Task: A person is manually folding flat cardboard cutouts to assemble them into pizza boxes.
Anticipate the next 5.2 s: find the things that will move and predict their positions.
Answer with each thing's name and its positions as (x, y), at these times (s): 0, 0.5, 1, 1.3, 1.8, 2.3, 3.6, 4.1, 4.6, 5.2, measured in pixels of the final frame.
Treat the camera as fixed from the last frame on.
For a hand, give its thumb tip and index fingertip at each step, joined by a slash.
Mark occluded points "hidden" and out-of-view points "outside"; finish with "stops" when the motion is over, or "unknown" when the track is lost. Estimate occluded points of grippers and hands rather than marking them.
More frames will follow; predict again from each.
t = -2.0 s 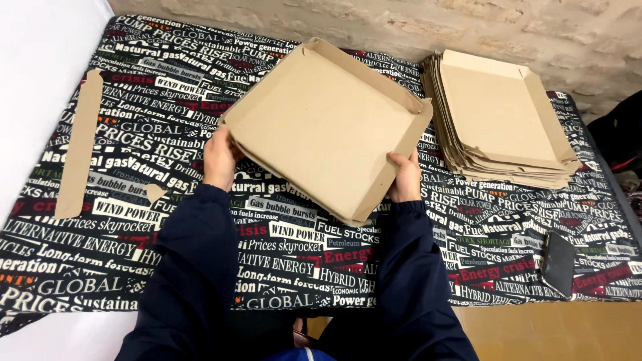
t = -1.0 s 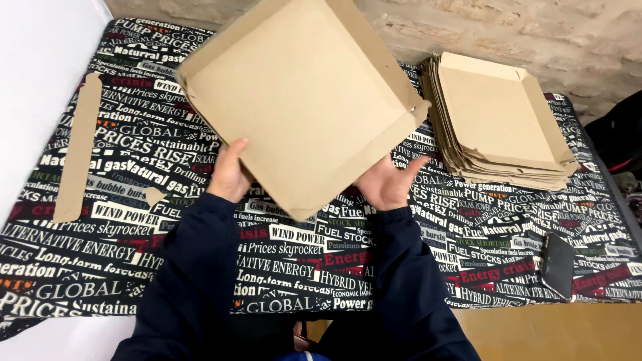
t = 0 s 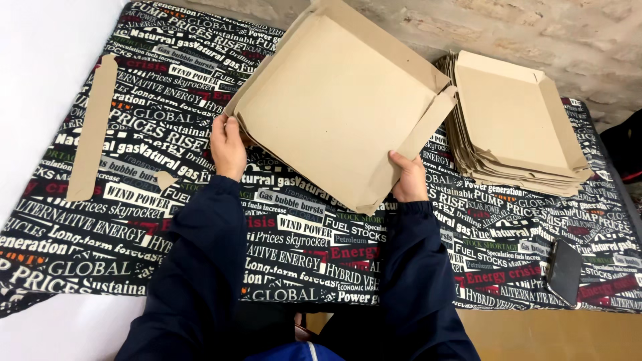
brown cardboard pizza box tray: (339, 105) (343, 106) (341, 106) (342, 105) (339, 121) (332, 122) (358, 119) (405, 110) (592, 70) (519, 115)
left hand: (233, 118)/(232, 114) (238, 119)/(238, 118) (229, 115)/(237, 116) (250, 115)/(239, 111) (249, 119)/(244, 108) (252, 122)/(257, 112) (247, 123)/(260, 114) (255, 126)/(270, 122) (272, 131)/(286, 138) (270, 129)/(286, 142)
right hand: (390, 151)/(401, 141) (392, 151)/(404, 141) (394, 151)/(406, 141) (393, 151)/(405, 140) (400, 150)/(407, 142) (398, 149)/(400, 142) (420, 144)/(423, 136) (470, 140)/(475, 132) (620, 112)/(620, 98) (522, 156)/(525, 158)

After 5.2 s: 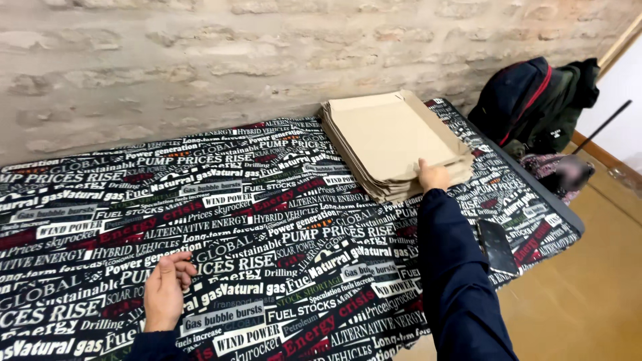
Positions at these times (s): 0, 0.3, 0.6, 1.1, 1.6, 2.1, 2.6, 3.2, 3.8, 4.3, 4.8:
left hand: (166, 256)/(192, 256) (163, 256)/(188, 257) (166, 257)/(188, 259) (165, 259)/(186, 260) (167, 261)/(187, 261) (166, 261)/(186, 262) (168, 263)/(185, 263) (171, 264)/(188, 265) (175, 262)/(190, 265) (179, 263)/(192, 264) (181, 263)/(193, 263)
right hand: (416, 164)/(419, 163) (461, 199)/(481, 205) (481, 242)/(509, 235) (477, 244)/(501, 227) (330, 245)/(338, 218) (390, 196)/(408, 186) (390, 192)/(395, 184) (389, 190)/(389, 187) (381, 196)/(391, 182) (384, 188)/(388, 185) (389, 189)/(399, 181)

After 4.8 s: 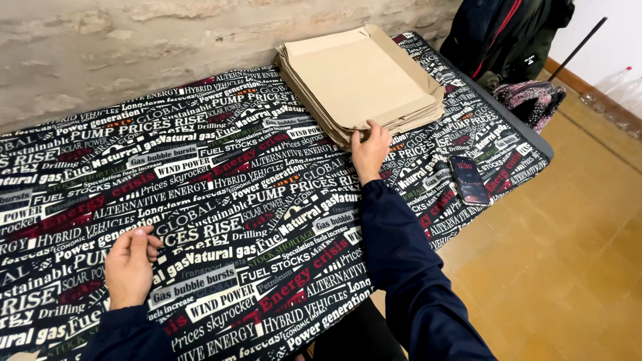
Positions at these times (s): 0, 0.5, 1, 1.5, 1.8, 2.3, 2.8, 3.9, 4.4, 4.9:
brown cardboard pizza box tray: (361, 76) (361, 76) (361, 75) (358, 83) (355, 95) (344, 103) (266, 133) (213, 153) (213, 154) (219, 151)
left hand: (138, 231)/(153, 230) (142, 233)/(154, 230) (145, 233)/(155, 229) (145, 233)/(155, 229) (146, 234)/(155, 229) (145, 232)/(152, 228) (166, 233)/(164, 228) (164, 237)/(162, 232) (172, 235)/(170, 231) (174, 234)/(173, 227)
right hand: (357, 131)/(367, 121) (362, 130)/(370, 118) (361, 134)/(364, 121) (347, 132)/(342, 127) (346, 142)/(347, 129) (334, 148)/(332, 146) (267, 189)/(268, 188) (221, 213)/(214, 200) (224, 218)/(220, 214) (222, 215)/(221, 213)

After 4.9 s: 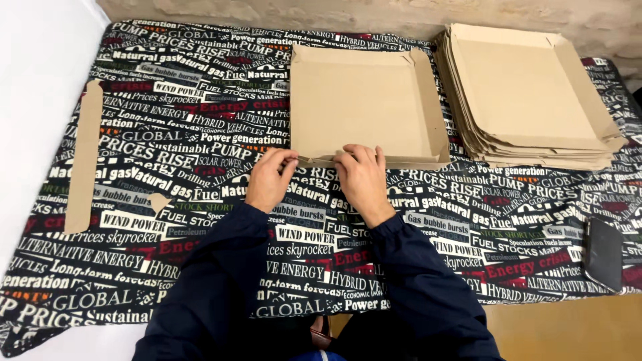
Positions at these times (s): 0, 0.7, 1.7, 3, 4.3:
brown cardboard pizza box tray: (366, 105) (367, 107) (367, 107) (366, 109) (329, 125)
left hand: (294, 161)/(295, 155) (299, 167)/(304, 154) (294, 166)/(299, 148) (300, 173)/(303, 145) (250, 148)/(252, 129)
right hand: (337, 165)/(337, 162) (337, 166)/(338, 163) (337, 170)/(338, 166) (315, 183)/(310, 167) (313, 192)/(310, 191)

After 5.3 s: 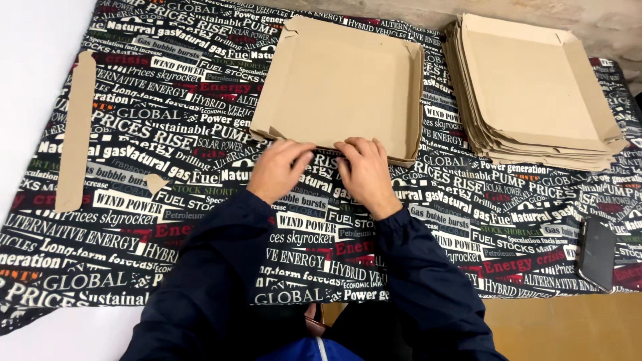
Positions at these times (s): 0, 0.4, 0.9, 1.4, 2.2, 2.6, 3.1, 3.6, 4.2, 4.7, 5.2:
brown cardboard pizza box tray: (343, 88) (352, 84) (356, 83) (357, 84) stops
left hand: (311, 158)/(316, 148) (264, 135)/(267, 129) (277, 138)/(280, 134) (279, 141)/(286, 133) (288, 150)/(307, 137) (287, 149)/(300, 134) (286, 148)/(292, 133) (293, 152)/(299, 133) (287, 149)/(293, 131) (284, 147)/(284, 143) (295, 143)/(291, 139)
right hand: (338, 160)/(336, 146) (367, 146)/(358, 143) (334, 157)/(336, 145) (332, 163)/(336, 139) (331, 163)/(336, 139) (331, 164)/(335, 139) (331, 163)/(336, 140) (333, 162)/(336, 141) (333, 154)/(337, 147) stops

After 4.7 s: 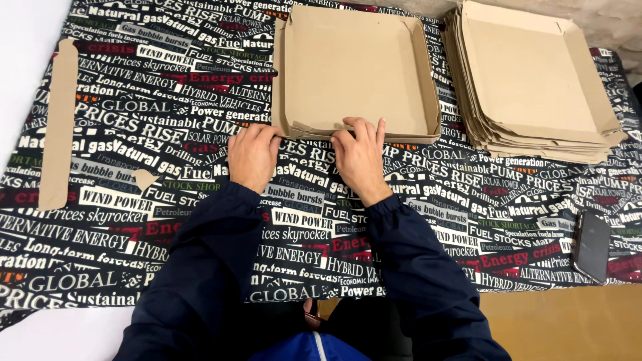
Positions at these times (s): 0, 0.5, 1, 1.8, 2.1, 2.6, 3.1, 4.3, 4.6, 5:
brown cardboard pizza box tray: (358, 74) (357, 78) (358, 78) (343, 91) (303, 109) (318, 75) (330, 71) (345, 69) stops
left hand: (279, 139)/(278, 135) (291, 136)/(286, 132) (294, 138)/(288, 138) (248, 122)/(251, 106) (215, 122)/(218, 100) (309, 173)/(314, 149) (250, 123)/(252, 115) (275, 126)/(276, 123) (274, 129)/(282, 121) (273, 131)/(281, 120)
right hand: (332, 140)/(337, 139) (329, 142)/(333, 141) (328, 144)/(332, 144) (322, 161)/(319, 160) (311, 185)/(316, 178) (359, 135)/(360, 124) (359, 140)/(358, 139) unknown

